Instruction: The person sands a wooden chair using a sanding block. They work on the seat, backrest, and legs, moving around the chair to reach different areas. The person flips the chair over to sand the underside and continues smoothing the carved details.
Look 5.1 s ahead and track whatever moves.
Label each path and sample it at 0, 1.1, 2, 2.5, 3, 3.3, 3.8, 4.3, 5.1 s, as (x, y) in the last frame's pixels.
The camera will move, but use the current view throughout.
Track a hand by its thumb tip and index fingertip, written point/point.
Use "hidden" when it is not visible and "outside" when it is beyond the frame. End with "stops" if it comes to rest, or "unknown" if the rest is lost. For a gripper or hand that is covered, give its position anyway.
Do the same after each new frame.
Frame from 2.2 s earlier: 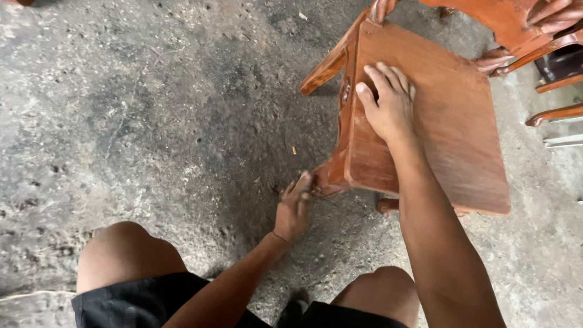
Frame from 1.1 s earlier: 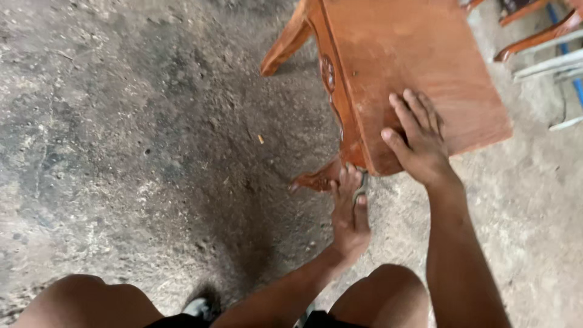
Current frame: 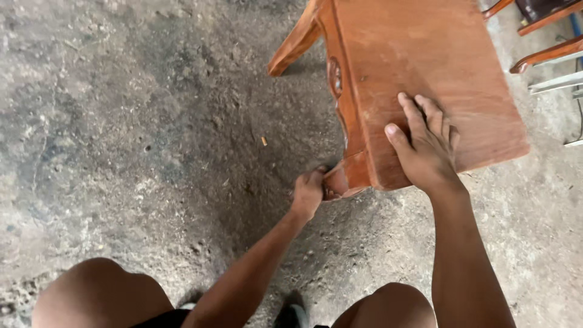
carved wooden chair: (414, 82) (406, 68) (413, 40) outside outside outside outside outside outside
gray sanding pad: (322, 172) (294, 77) (321, 35) (330, 220) hidden hidden hidden hidden hidden
left hand: (319, 170)/(330, 179) (267, 75)/(269, 78) (324, 45)/(320, 21) (308, 203)/(309, 204) unknown
right hand: (390, 128)/(405, 94) (372, 95)/(391, 62) (367, 77)/(390, 45) (398, 167)/(384, 142) unknown

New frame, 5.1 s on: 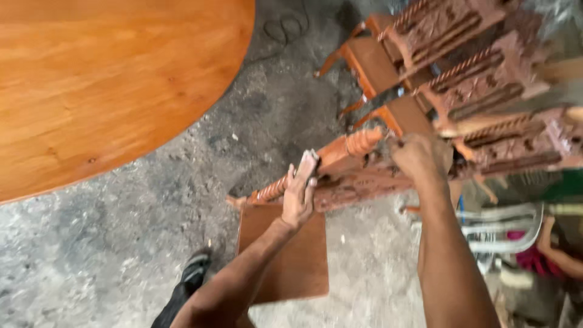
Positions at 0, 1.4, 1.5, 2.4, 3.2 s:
gray sanding pad: (311, 160) (358, 116) (350, 133) (347, 107) (377, 152)
left hand: (317, 174)/(319, 152) (352, 118)/(353, 123) (345, 149)/(346, 130) (330, 120)/(354, 106) (385, 171)/(391, 150)
right hand: (390, 131)/(407, 140) (385, 131)/(395, 144) (387, 127)/(399, 142) stops

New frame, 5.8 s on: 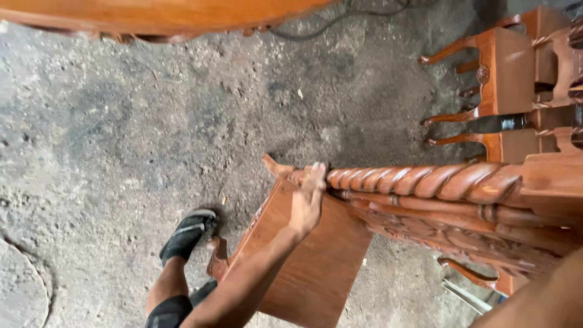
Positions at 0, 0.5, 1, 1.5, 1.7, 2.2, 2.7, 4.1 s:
carved wooden chair: hidden hidden (385, 213) (379, 226) (379, 226) (379, 226) (379, 226) (357, 245)
gray sanding pad: (320, 173) (295, 173) (361, 156) (322, 264) outside outside (270, 268) (352, 308)
left hand: (314, 176)/(315, 169) (296, 179)/(296, 178) (361, 154)/(369, 146) (339, 250)/(318, 247) outside/(346, 326) outside (242, 280)/(237, 273) (248, 262)/(236, 253)

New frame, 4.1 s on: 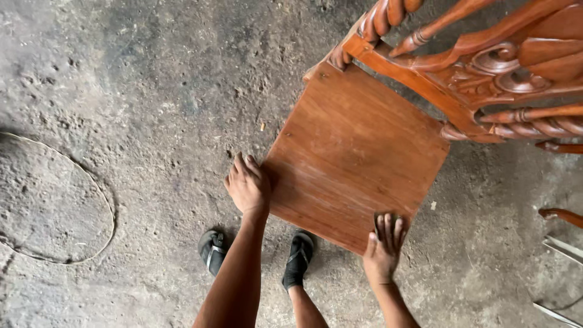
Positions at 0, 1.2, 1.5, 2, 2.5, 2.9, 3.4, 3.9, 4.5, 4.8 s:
carved wooden chair: (387, 123) (397, 137) (399, 127) (398, 126) (396, 125) (396, 124) (394, 128) (392, 128) (396, 127) (390, 126)
gray sanding pad: (386, 221) (341, 170) (387, 193) (324, 157) (302, 128) (341, 140) (348, 145) (368, 142) (314, 82) (423, 133)
left hand: (250, 158)/(239, 153) (262, 164)/(246, 166) (262, 162)/(248, 167) (262, 164)/(251, 174) (261, 161)/(251, 172) (260, 156)/(251, 167) (262, 164)/(253, 175) (261, 164)/(253, 174) (261, 170)/(254, 175) (259, 170)/(252, 174)
right hand: (363, 222)/(359, 209) (327, 181)/(332, 164) (358, 194)/(356, 178) (317, 171)/(312, 152) (304, 152)/(303, 134) (328, 136)/(329, 125) (327, 149)/(331, 132) (352, 154)/(356, 132) (320, 111)/(322, 92) (389, 135)/(398, 121)

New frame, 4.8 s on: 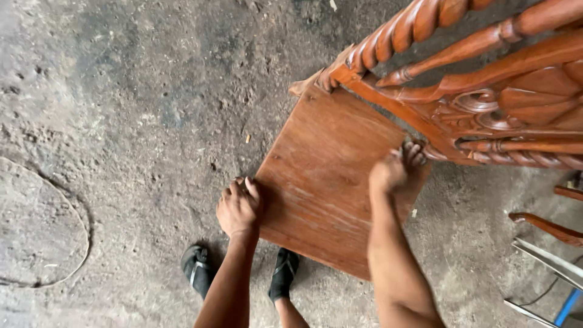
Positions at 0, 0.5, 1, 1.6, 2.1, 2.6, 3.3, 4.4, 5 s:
carved wooden chair: (378, 141) (389, 144) (391, 151) (359, 184) (355, 165) stops
gray sanding pad: (410, 150) (396, 138) (401, 238) (371, 283) (270, 295) (320, 229) (224, 234) (287, 240) (491, 246)
left hand: (248, 183)/(241, 187) (250, 179)/(240, 189) (253, 176)/(244, 188) (262, 195)/(257, 181) (226, 293)/(233, 286) (216, 282)/(221, 284) (230, 260)/(232, 245) (295, 260)/(294, 255) (447, 303)/(427, 279)
right hand: (377, 150)/(386, 137) (381, 143)/(388, 135) (394, 240)/(408, 226) (366, 268)/(370, 262) (290, 301)/(286, 284) (301, 236)/(304, 223) (228, 257)/(218, 243) (292, 256)/(284, 245) (501, 263)/(485, 245)

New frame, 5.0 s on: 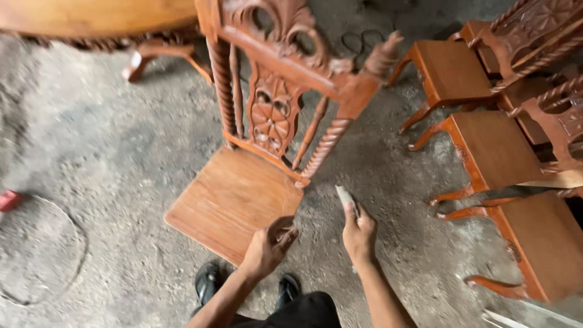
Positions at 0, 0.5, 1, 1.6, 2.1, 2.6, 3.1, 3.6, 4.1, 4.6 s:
carved wooden chair: (260, 159) (260, 159) (266, 109) (235, 101) (221, 62) (195, 67) (218, 52) (226, 45) (218, 32) (213, 35)
gray sanding pad: (346, 199) (458, 121) outside outside (282, 63) (179, 109) outside (161, 10) (241, 5) outside
left hand: (293, 233)/(289, 221) (279, 12)/outside outside outside outside outside outside outside outside outside
right hand: (349, 209)/(348, 202) (464, 131)/(463, 109) outside outside (280, 71)/(276, 89) (174, 111)/(192, 112) outside (159, 8)/(165, 1) (230, 1)/outside outside

